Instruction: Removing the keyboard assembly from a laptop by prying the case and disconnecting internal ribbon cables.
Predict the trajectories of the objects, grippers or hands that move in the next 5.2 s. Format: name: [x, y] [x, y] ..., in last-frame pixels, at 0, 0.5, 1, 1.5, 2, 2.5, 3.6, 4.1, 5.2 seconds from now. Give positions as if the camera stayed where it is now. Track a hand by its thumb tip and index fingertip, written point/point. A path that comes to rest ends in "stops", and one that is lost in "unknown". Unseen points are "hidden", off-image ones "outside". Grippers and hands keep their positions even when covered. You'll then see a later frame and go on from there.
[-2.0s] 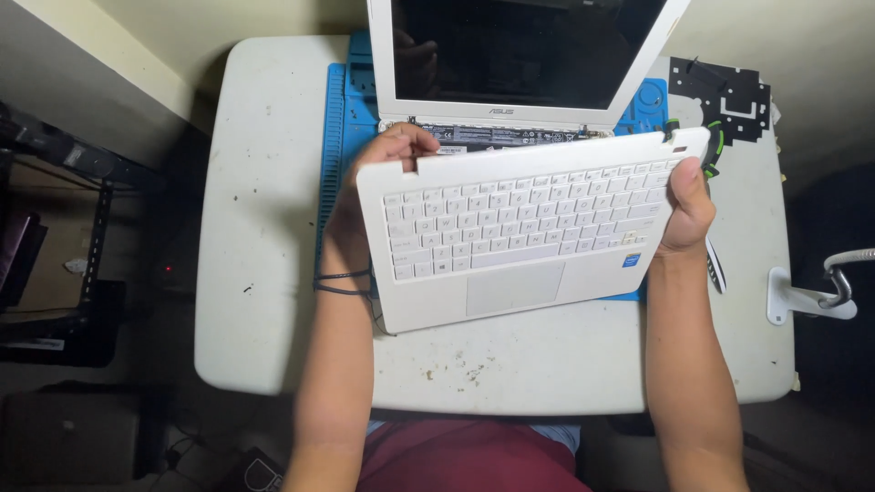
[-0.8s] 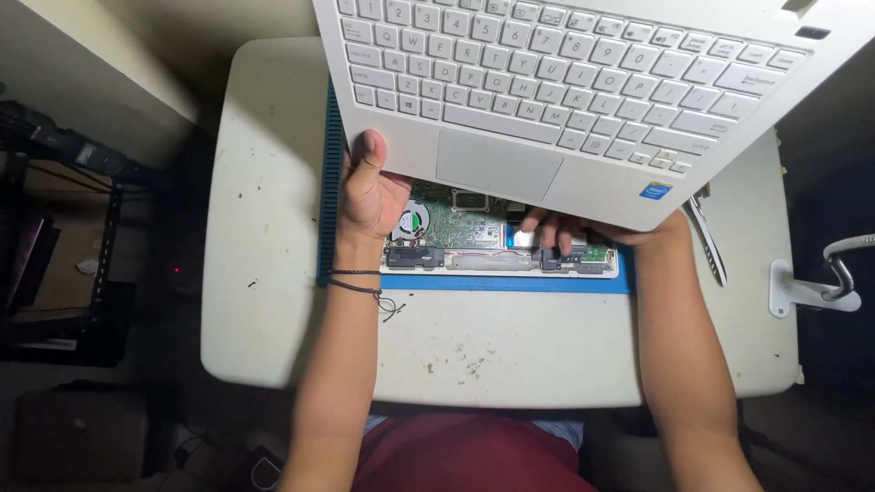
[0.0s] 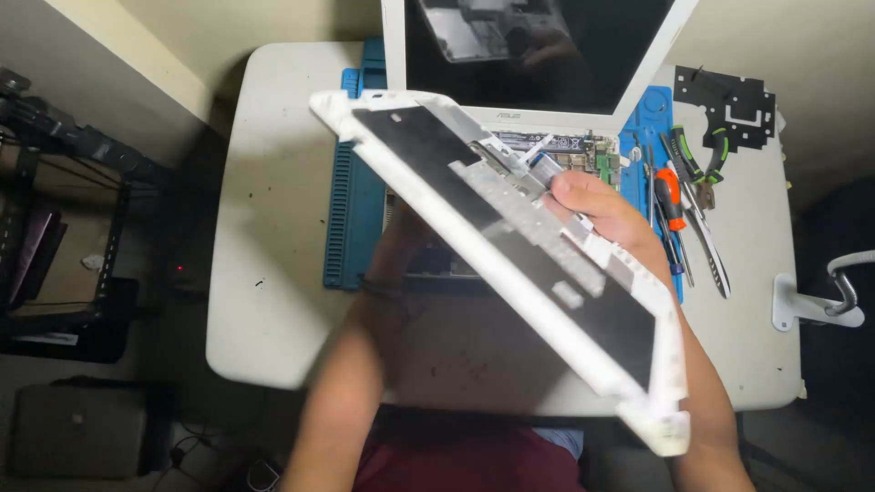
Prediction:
white laptop keyboard assembly: [506, 246] [424, 263] [314, 247] [298, 223] [296, 227] [282, 224] [290, 237] [304, 229] [300, 227]
left hand: [434, 151]/[457, 148] [526, 212]/[521, 179] [533, 229]/[536, 186] [524, 213]/[521, 185] [513, 210]/[514, 189] [512, 205]/[510, 183] stops
right hand: [552, 184]/[547, 202] [499, 182]/[489, 195] [373, 201]/[368, 198] [359, 206]/[366, 206] [351, 222]/[369, 205] [334, 250]/[361, 192] [367, 266]/[362, 260] stops

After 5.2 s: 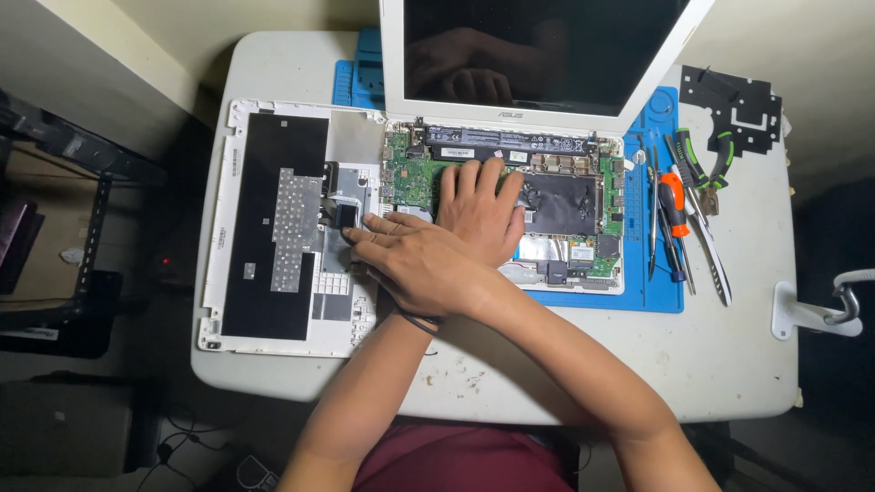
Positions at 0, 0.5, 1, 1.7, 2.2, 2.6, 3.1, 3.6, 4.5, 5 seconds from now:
left hand: [520, 208]/[517, 179] [520, 209]/[517, 179] [516, 211]/[513, 182] [508, 203]/[509, 187] [511, 210]/[508, 187] [510, 211]/[509, 188] [508, 210]/[508, 187] [500, 200]/[505, 182] [490, 189]/[490, 173] [487, 188]/[492, 174]
right hand: [370, 269]/[364, 259] [368, 269]/[361, 259] [393, 269]/[392, 254] [605, 199]/[604, 199] [606, 198]/[608, 202] [532, 213]/[539, 217] [591, 186]/[597, 200] [602, 177]/[604, 179] [680, 199]/[670, 205] [676, 209]/[660, 215]

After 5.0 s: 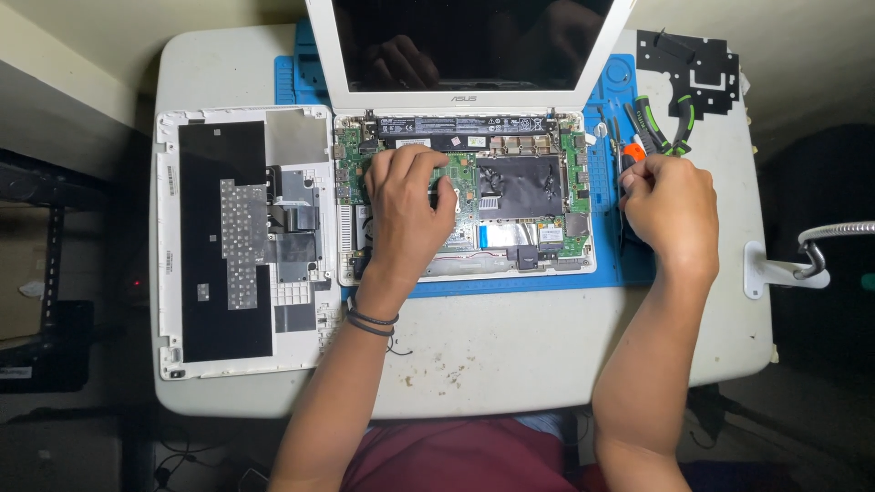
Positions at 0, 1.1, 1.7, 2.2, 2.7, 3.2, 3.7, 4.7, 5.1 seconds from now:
black precision screwdriver with blue cap: hidden hidden [615, 155] [529, 173] [489, 170] [451, 158] [452, 164] [471, 150] [466, 148]
thin metal prying spudger: [619, 171] [609, 173] [618, 167] [541, 169] [519, 163] [603, 172] [583, 166] hidden hidden
left hand: [443, 179]/[446, 164] [447, 187]/[448, 174] [450, 187]/[450, 171] [517, 211]/[517, 197] [490, 193]/[507, 203] [462, 176]/[480, 186] [474, 177]/[489, 174] [435, 153]/[438, 133] [424, 148]/[434, 130]
right hand: [638, 181]/[624, 188] [615, 196]/[623, 190] [633, 183]/[632, 190] [549, 179]/[547, 192] [537, 174]/[538, 184] [623, 191]/[625, 200] [602, 160]/[607, 179] [532, 150]/[537, 142] [528, 152]/[537, 142]

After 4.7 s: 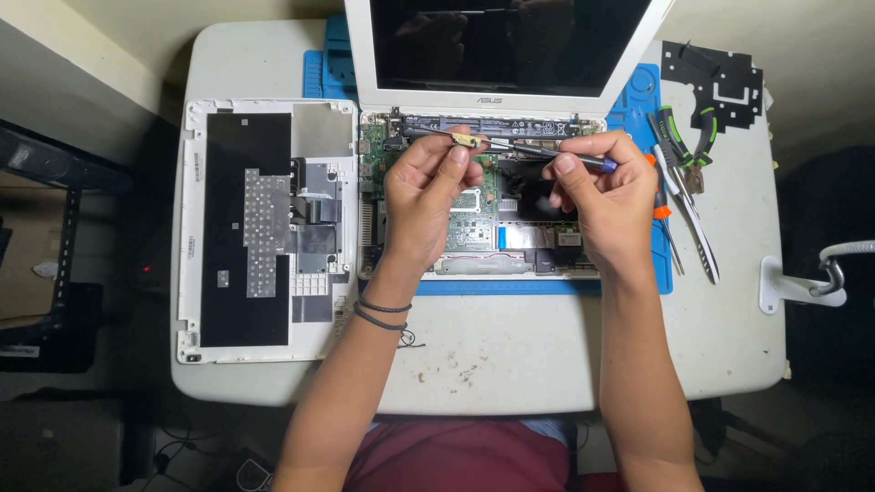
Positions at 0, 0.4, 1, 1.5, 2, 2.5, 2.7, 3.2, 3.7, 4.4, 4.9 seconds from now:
black precision screwdriver with blue cap: [517, 148] [515, 145] [519, 151] [659, 150] [537, 139] [519, 140] [518, 141] [497, 105] [479, 112] stops
left hand: [463, 152]/[467, 132] [453, 146]/[462, 130] [468, 152]/[464, 135] [482, 186]/[481, 164] [478, 189]/[441, 152] [479, 190]/[445, 153] stops
right hand: [560, 154]/[565, 146] [556, 155]/[564, 145] [566, 155]/[580, 146] [712, 144]/[690, 143] [571, 132]/[559, 135] [550, 128]/[539, 135] [547, 132]/[537, 140] [498, 79]/[529, 35] [522, 120]/[475, 81] [481, 75]/[483, 48] [495, 92]/[488, 43]

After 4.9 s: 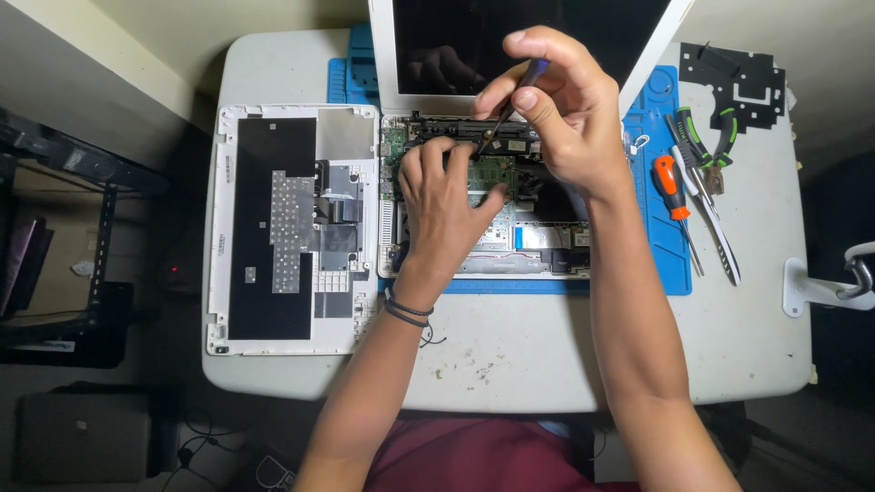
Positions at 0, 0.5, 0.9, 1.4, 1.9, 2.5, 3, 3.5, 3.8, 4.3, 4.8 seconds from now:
black precision screwdriver with blue cap: [506, 112] [518, 100] [523, 97] [529, 104] [529, 113] [536, 120] [536, 120] [542, 119] [541, 119] [516, 128] [520, 130]
right hand: [516, 92]/[510, 46] [511, 66]/[535, 36] [514, 67]/[551, 16] [556, 69]/[549, 51] [543, 92]/[551, 77] [565, 115]/[552, 97] [532, 91]/[575, 86] [577, 121]/[567, 103] [571, 115]/[571, 99] [546, 146]/[527, 116] [520, 94]/[543, 111]

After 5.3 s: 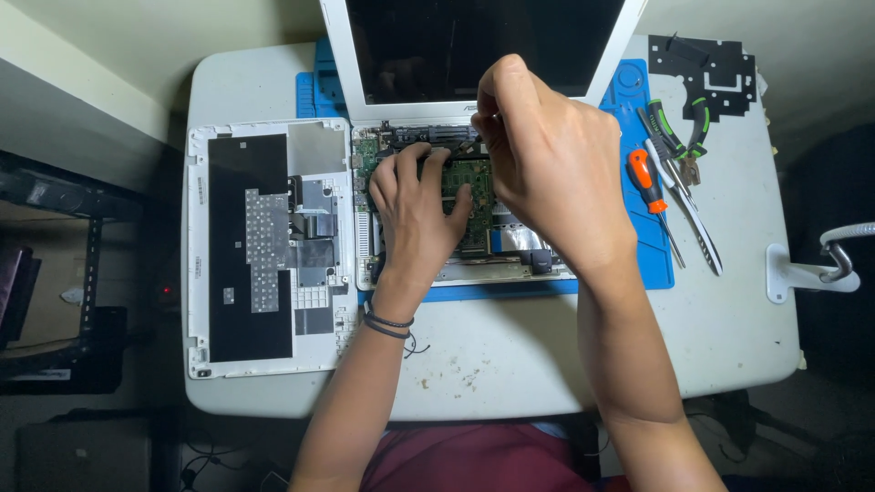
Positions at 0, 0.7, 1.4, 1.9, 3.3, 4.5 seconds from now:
black precision screwdriver with blue cap: [479, 139] [558, 116] [537, 132] [540, 123] [543, 175] [525, 194]
left hand: [462, 186]/[445, 156] [446, 166]/[453, 155] [488, 179]/[484, 168] [475, 178]/[470, 161] [486, 202]/[475, 180] [438, 182]/[432, 172]
right hand: [506, 113]/[499, 112] [581, 83]/[605, 77] [541, 106]/[565, 98] [558, 87]/[582, 72] [573, 158]/[579, 155] [574, 152]/[581, 141]

